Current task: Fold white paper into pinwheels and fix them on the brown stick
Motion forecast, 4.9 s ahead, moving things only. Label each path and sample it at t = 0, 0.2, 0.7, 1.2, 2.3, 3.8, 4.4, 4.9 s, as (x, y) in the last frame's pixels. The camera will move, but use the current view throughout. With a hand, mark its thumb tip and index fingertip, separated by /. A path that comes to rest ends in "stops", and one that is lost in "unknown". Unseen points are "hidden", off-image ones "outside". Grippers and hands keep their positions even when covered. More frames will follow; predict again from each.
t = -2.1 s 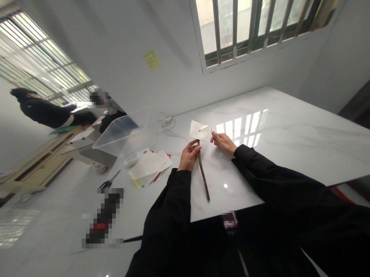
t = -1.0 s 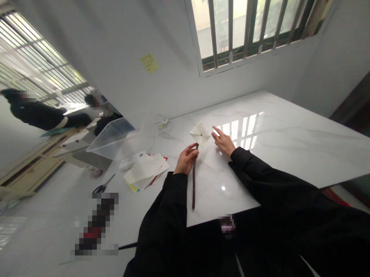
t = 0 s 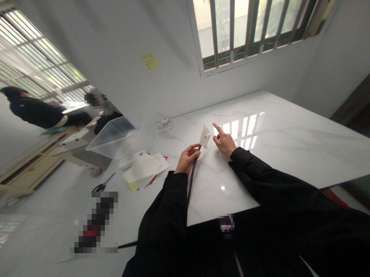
brown stick: (191, 178) (191, 179) (190, 178) (190, 179) (191, 180) (187, 176) (186, 175) (200, 168)
creased white paper: (205, 136) (204, 137) (203, 136) (204, 136) (206, 137) (201, 137) (199, 138) (180, 133)
small pushpin: (206, 136) (205, 137) (204, 135) (205, 135) (206, 137) (202, 136) (200, 138) (180, 133)
left hand: (201, 152)/(200, 146) (201, 152)/(199, 145) (200, 151)/(198, 145) (201, 153)/(200, 146) (202, 152)/(201, 146) (198, 152)/(197, 146) (197, 153)/(196, 147) (191, 148)/(190, 145)
right hand: (215, 136)/(214, 124) (217, 139)/(212, 138) (218, 139)/(213, 137) (220, 140)/(215, 142) (221, 140)/(217, 145) (218, 140)/(215, 141) (216, 145)/(213, 149) (210, 152)/(207, 154)

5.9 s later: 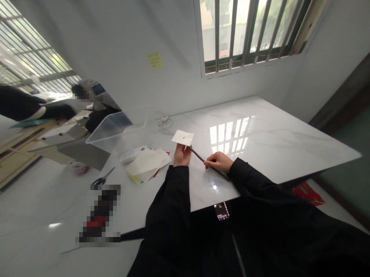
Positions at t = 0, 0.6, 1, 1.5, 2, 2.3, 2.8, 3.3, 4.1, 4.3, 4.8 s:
brown stick: (205, 162) (214, 173) (205, 177) (211, 169) stops
creased white paper: (183, 138) (193, 140) (199, 137) (205, 135) (204, 139) (204, 140) (201, 140) (202, 140) (196, 139) stops
small pushpin: (184, 137) (193, 140) (200, 137) (204, 136) (204, 139) (204, 140) (202, 141) (201, 141) hidden hidden hidden
left hand: (184, 138)/(183, 138) (192, 138)/(193, 136) (200, 137)/(199, 134) (191, 131)/(193, 132) (204, 139)/(201, 136) (204, 140)/(201, 137) stops
right hand: (204, 163)/(206, 168) (203, 136)/(201, 139) (201, 137)/(200, 137) (206, 133)/(207, 134) unknown

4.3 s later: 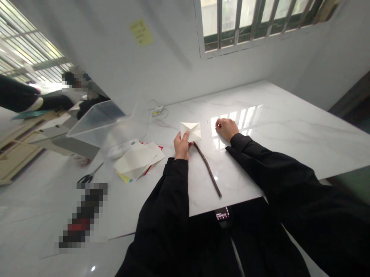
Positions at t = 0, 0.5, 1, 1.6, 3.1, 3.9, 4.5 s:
creased white paper: (191, 132) (190, 130) (192, 128) (196, 128) (193, 127) (196, 131) (199, 131)
left hand: (190, 130)/(188, 131) (192, 132)/(188, 132) (189, 131)/(187, 132) (193, 133)/(187, 130) (188, 134)/(180, 133) (192, 134)/(185, 127) (195, 134)/(191, 128)
right hand: (218, 126)/(216, 127) (215, 123)/(212, 124) (209, 124)/(206, 120) (204, 124)/(201, 111) (212, 128)/(206, 125) (208, 125)/(204, 123) (208, 130)/(206, 123)

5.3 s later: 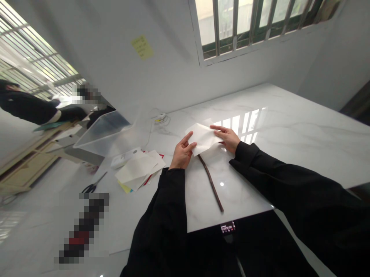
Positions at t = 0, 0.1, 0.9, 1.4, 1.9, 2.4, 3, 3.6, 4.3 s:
creased white paper: (202, 138) (203, 138) (206, 133) (242, 100) (241, 120) (243, 117) stops
white paper sheet: (136, 168) (136, 168) (136, 168) (136, 168) (136, 168) (136, 168) (143, 166) (190, 136) (193, 137)
left hand: (197, 143)/(193, 132) (196, 142)/(191, 131) (192, 137)/(190, 144) (192, 139)/(191, 145) (198, 143)/(197, 148) (166, 157)/(156, 148) (142, 162)/(142, 154) (174, 133)/(175, 129) (180, 139)/(178, 131)
right hand: (213, 132)/(210, 127) (213, 133)/(212, 125) (216, 126)/(215, 131) (246, 112)/(243, 103) (231, 125)/(234, 119) (236, 118)/(237, 112) (223, 129)/(221, 126) (226, 125)/(225, 126) (206, 123)/(205, 133)

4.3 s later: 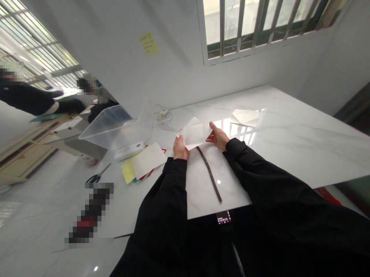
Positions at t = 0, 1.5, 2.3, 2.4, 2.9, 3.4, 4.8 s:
white paper sheet: (194, 134) (199, 132) (197, 136) (197, 136) (197, 138) (197, 138) (198, 144)
left hand: (182, 135)/(180, 128) (191, 133)/(187, 128) (196, 137)/(192, 134) (196, 136)/(193, 134) (196, 137)/(194, 135) (197, 138)/(195, 135) (196, 138)/(192, 133)
right hand: (208, 121)/(206, 130) (202, 135)/(203, 135) (199, 137)/(199, 137) (199, 137)/(199, 137) (198, 138)/(199, 140) (198, 139)/(199, 141) (196, 142)/(197, 143)

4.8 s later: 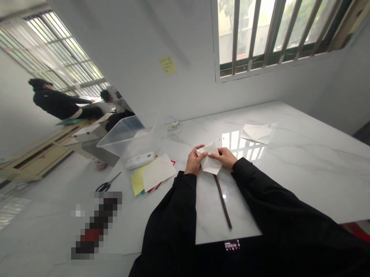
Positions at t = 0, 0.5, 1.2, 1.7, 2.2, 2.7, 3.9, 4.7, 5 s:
white paper sheet: (210, 158) (211, 158) (211, 159) (211, 158) (213, 161) (213, 162) (213, 158) (201, 149) (200, 148)
left hand: (209, 152)/(204, 146) (208, 153)/(204, 146) (209, 152)/(205, 146) (210, 152)/(205, 147) (212, 155)/(209, 151) (212, 155)/(209, 152) (203, 147)/(199, 151) (199, 147)/(197, 147) (201, 147)/(199, 147)
right hand: (208, 156)/(208, 156) (210, 151)/(209, 155) (210, 153)/(209, 152) (210, 152)/(209, 151) (214, 145)/(216, 151) (217, 143)/(217, 149) (211, 151)/(210, 151) (212, 155)/(209, 145) (210, 154)/(209, 152)

